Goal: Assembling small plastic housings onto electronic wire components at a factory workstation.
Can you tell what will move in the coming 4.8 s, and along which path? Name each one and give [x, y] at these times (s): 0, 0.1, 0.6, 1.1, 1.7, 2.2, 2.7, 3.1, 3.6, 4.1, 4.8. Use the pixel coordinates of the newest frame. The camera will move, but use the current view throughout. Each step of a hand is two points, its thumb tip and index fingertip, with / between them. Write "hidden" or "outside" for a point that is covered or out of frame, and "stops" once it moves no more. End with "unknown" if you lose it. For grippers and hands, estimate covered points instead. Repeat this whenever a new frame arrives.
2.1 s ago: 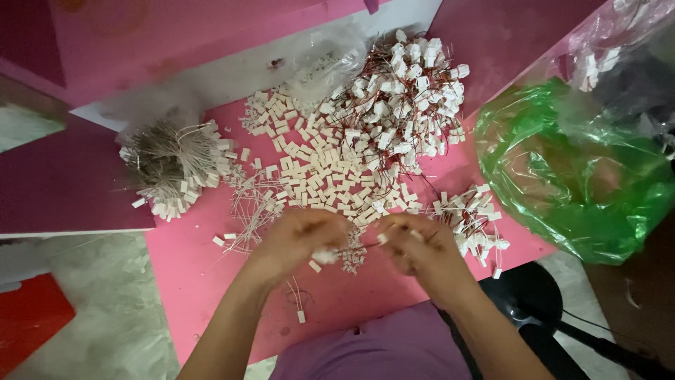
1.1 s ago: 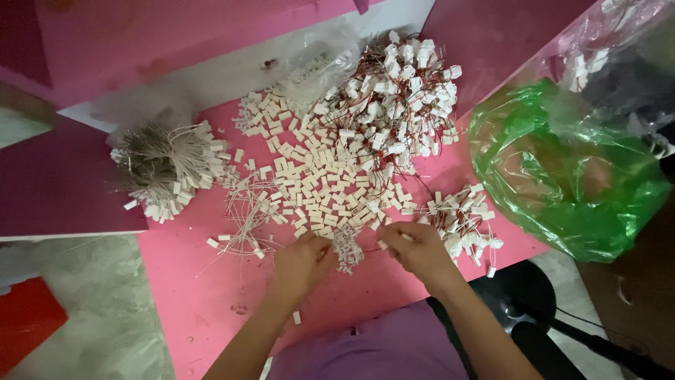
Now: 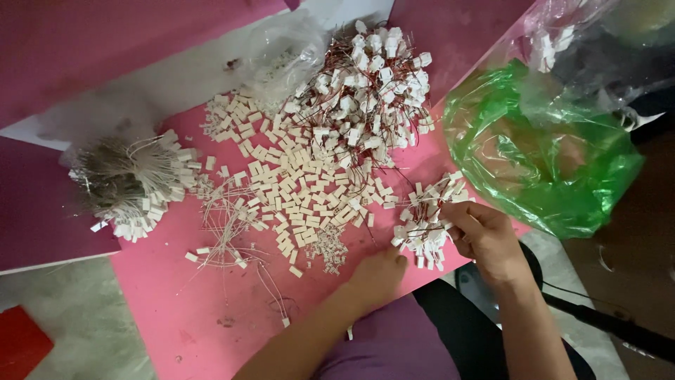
white connector with red and black wires: hidden hidden [366, 250] [345, 249] [337, 256] [329, 261] [336, 261] [338, 303] [322, 313] [331, 324] [345, 284]
small white block with two white wires: [282, 312] [282, 312] [282, 312] [282, 312] [282, 312] [282, 312] [282, 312] [255, 302] [236, 321] [227, 329] [269, 355]
small cream plastic housing: hidden hidden [378, 245] [370, 240] [368, 236] [360, 240] [372, 241] [355, 278] [339, 292] [346, 281] [360, 262]
left hand: [398, 275]/[398, 266] [382, 262]/[380, 256] [362, 238]/[363, 226] [361, 243]/[362, 233] [358, 245]/[359, 230] [351, 249]/[353, 236] [295, 314]/[280, 316] [290, 307]/[275, 306] [309, 264]/[313, 254] [298, 230]/[305, 226] [331, 254]/[344, 257]
right hand: [451, 212]/[442, 219] [448, 216]/[438, 220] [379, 234]/[374, 240] [381, 228]/[379, 233] [380, 226]/[381, 233] [371, 230]/[373, 238] [378, 226]/[372, 237] [343, 260]/[344, 274] [323, 275]/[319, 273] [320, 296]/[316, 285] [347, 235]/[337, 236]

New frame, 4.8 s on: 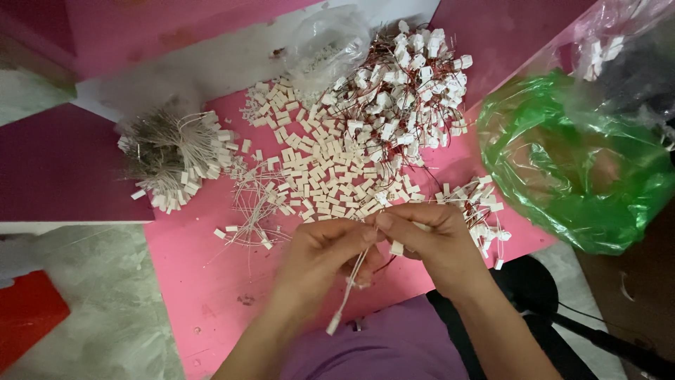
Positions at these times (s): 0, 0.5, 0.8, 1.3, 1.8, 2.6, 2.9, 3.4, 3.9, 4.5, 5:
white connector with red and black wires: [380, 268] [386, 249] [384, 243] [380, 237] [376, 239] [375, 242] [372, 246] [364, 246] [381, 243] [384, 243] [372, 247]
small white block with two white wires: [342, 304] [392, 242] [391, 237] [384, 234] [382, 236] [385, 240] [383, 246] [379, 249] hidden hidden hidden
small cream plastic housing: [397, 248] [402, 235] [396, 233] [385, 232] [381, 236] [380, 240] [379, 241] [385, 236] [388, 240] stops
left hand: [371, 236]/[381, 242] [376, 249]/[373, 263] [377, 249]/[369, 263] [380, 238]/[376, 254] [374, 248]/[373, 255] [367, 246]/[374, 254] [367, 240]/[370, 244] [376, 241]/[372, 240] [378, 245]/[382, 241] [376, 238]/[375, 238] [385, 240]/[380, 240]
right hand: [386, 221]/[375, 221] [404, 206]/[392, 228] [400, 209]/[389, 224] [386, 217]/[382, 215] [383, 218]/[380, 216] [385, 222]/[375, 225] [382, 223]/[374, 228] [387, 217]/[378, 224] [393, 219]/[382, 231] stops

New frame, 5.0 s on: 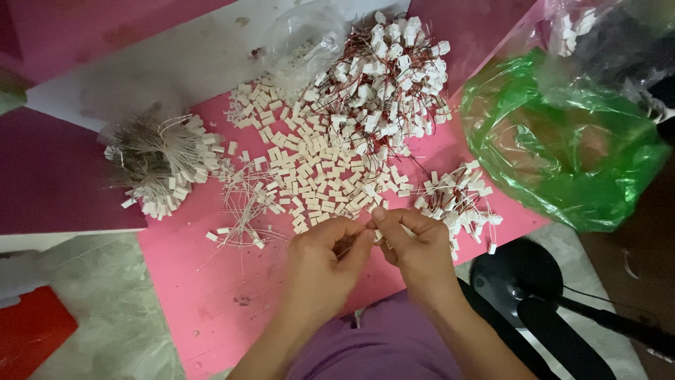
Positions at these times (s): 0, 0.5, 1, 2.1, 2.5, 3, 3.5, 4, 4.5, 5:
white connector with red and black wires: [356, 243] [351, 240] [364, 238] [365, 248] [353, 256] [344, 249] [352, 250] [388, 241] hidden hidden
small white block with two white wires: hidden hidden hidden [361, 247] [352, 255] [349, 244] [352, 248] [384, 244] hidden hidden
small cream plastic housing: [378, 235] [374, 233] [369, 235] [383, 241] [365, 251] [369, 238] [369, 235] [411, 232] hidden hidden
left hand: [368, 235]/[364, 235] [361, 236]/[355, 226] [356, 240]/[350, 232] [325, 247]/[315, 242] [348, 236]/[352, 225] [362, 249]/[359, 230] [364, 249]/[359, 236] [383, 232]/[383, 225] [372, 190]/[362, 181] [363, 204]/[360, 211]
right hand: [380, 212]/[371, 230] [380, 211]/[366, 224] [369, 216]/[360, 224] [385, 229]/[378, 234] [366, 234]/[356, 244] [377, 223]/[378, 226] [376, 219]/[381, 225] [417, 223]/[411, 222] [502, 173]/[491, 179] [371, 224]/[361, 231]

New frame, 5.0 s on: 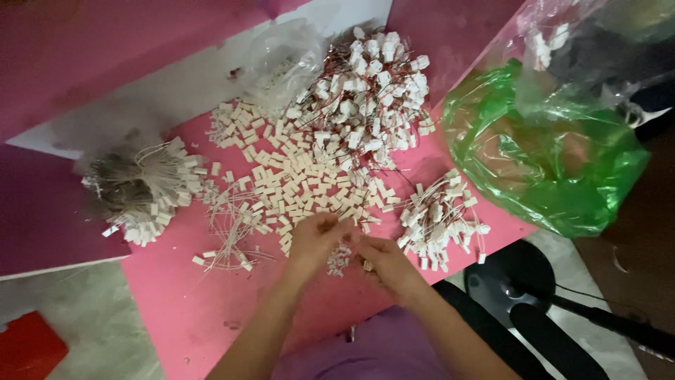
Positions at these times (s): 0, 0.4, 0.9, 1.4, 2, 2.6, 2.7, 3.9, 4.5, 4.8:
white connector with red and black wires: [356, 203] [337, 203] [319, 218] [311, 315] [302, 328] [314, 299] [311, 308] [335, 274] [332, 274] [294, 316]
left hand: [349, 223]/[346, 229] [331, 246]/[331, 245] [325, 249]/[322, 244] [328, 259]/[339, 254] [333, 268]/[345, 272] [327, 265]/[340, 270] [325, 267]/[341, 271] [324, 278]/[330, 287] [326, 276]/[331, 287] [320, 275]/[328, 290]
right hand: [357, 243]/[348, 250] [341, 253]/[335, 246] [335, 274]/[337, 258] [355, 242]/[341, 236] [345, 249]/[338, 254] [349, 248]/[343, 251] [346, 252]/[341, 255] [361, 252]/[353, 241] [360, 249]/[340, 250] [362, 260]/[342, 258]

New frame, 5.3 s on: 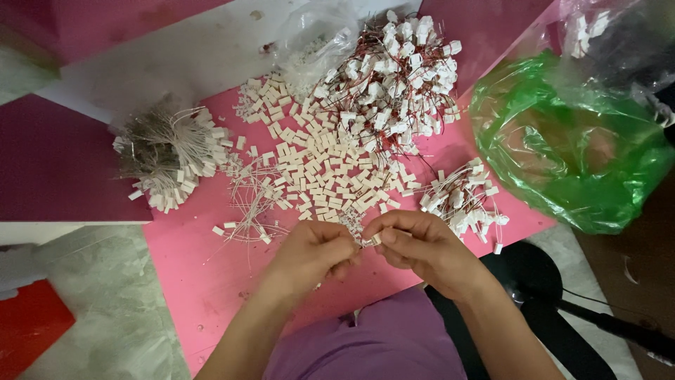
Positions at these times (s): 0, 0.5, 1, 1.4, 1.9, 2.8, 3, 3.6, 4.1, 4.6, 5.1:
white connector with red and black wires: [320, 284] [359, 249] [359, 246] [359, 247] [369, 259] [351, 273] [363, 248] [368, 232] [338, 226] [375, 266] [375, 269]
small cream plastic housing: [376, 240] [367, 243] [366, 242] [363, 245] [394, 234] [374, 243] [374, 239] [373, 228] [370, 224] [393, 230] [393, 234]
left hand: [351, 247]/[353, 262] [358, 249]/[356, 263] [353, 246]/[353, 256] [353, 250]/[343, 261] [322, 240]/[323, 237] [360, 236]/[367, 225] [363, 236]/[367, 219] [367, 238]/[365, 218] [322, 216]/[331, 208] [275, 245]/[279, 223] [211, 238]/[212, 221]
right hand: [387, 234]/[368, 237] [373, 243]/[372, 242] [373, 239]/[372, 241] [369, 243]/[369, 245] [398, 227]/[392, 229] [376, 230]/[368, 238] [378, 225]/[373, 238] [382, 218]/[379, 224] [380, 216]/[371, 221] [395, 210]/[390, 227] [394, 212]/[391, 231]

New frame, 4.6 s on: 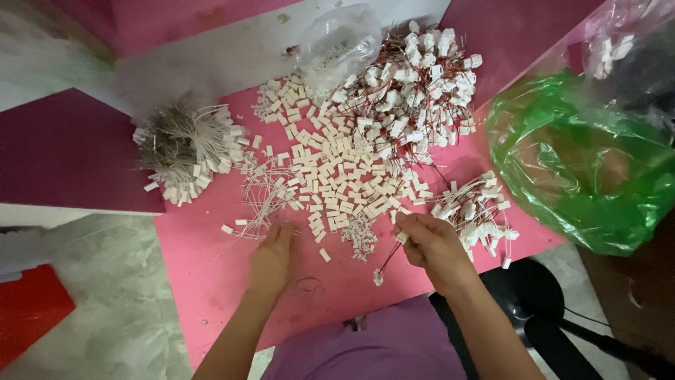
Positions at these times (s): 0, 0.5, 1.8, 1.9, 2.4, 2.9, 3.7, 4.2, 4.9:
white connector with red and black wires: [382, 271] [382, 275] [376, 273] [390, 271] [384, 280] [384, 277] [400, 354] [400, 349] [381, 275]
small white block with two white wires: [228, 229] [224, 233] [308, 251] [314, 248] [321, 251] [337, 252] [367, 287] [359, 285] [312, 320]
small cream plastic housing: [402, 237] [401, 241] [396, 242] [409, 236] [390, 253] [390, 268] [389, 298] [384, 297] [402, 248]
left hand: [282, 246]/[287, 224] [220, 235]/[221, 218] [307, 253]/[307, 248] [315, 252]/[316, 248] [317, 262]/[313, 244] [331, 258]/[330, 256] [353, 228]/[367, 224] [355, 218]/[373, 220] [366, 238]/[384, 240]
right hand: [404, 218]/[398, 234] [403, 219]/[399, 238] [393, 233]/[384, 239] [405, 213]/[404, 236] [377, 233]/[376, 234] [364, 249]/[348, 217] [370, 275]/[365, 299] [365, 275]/[355, 294] [393, 221]/[388, 218]

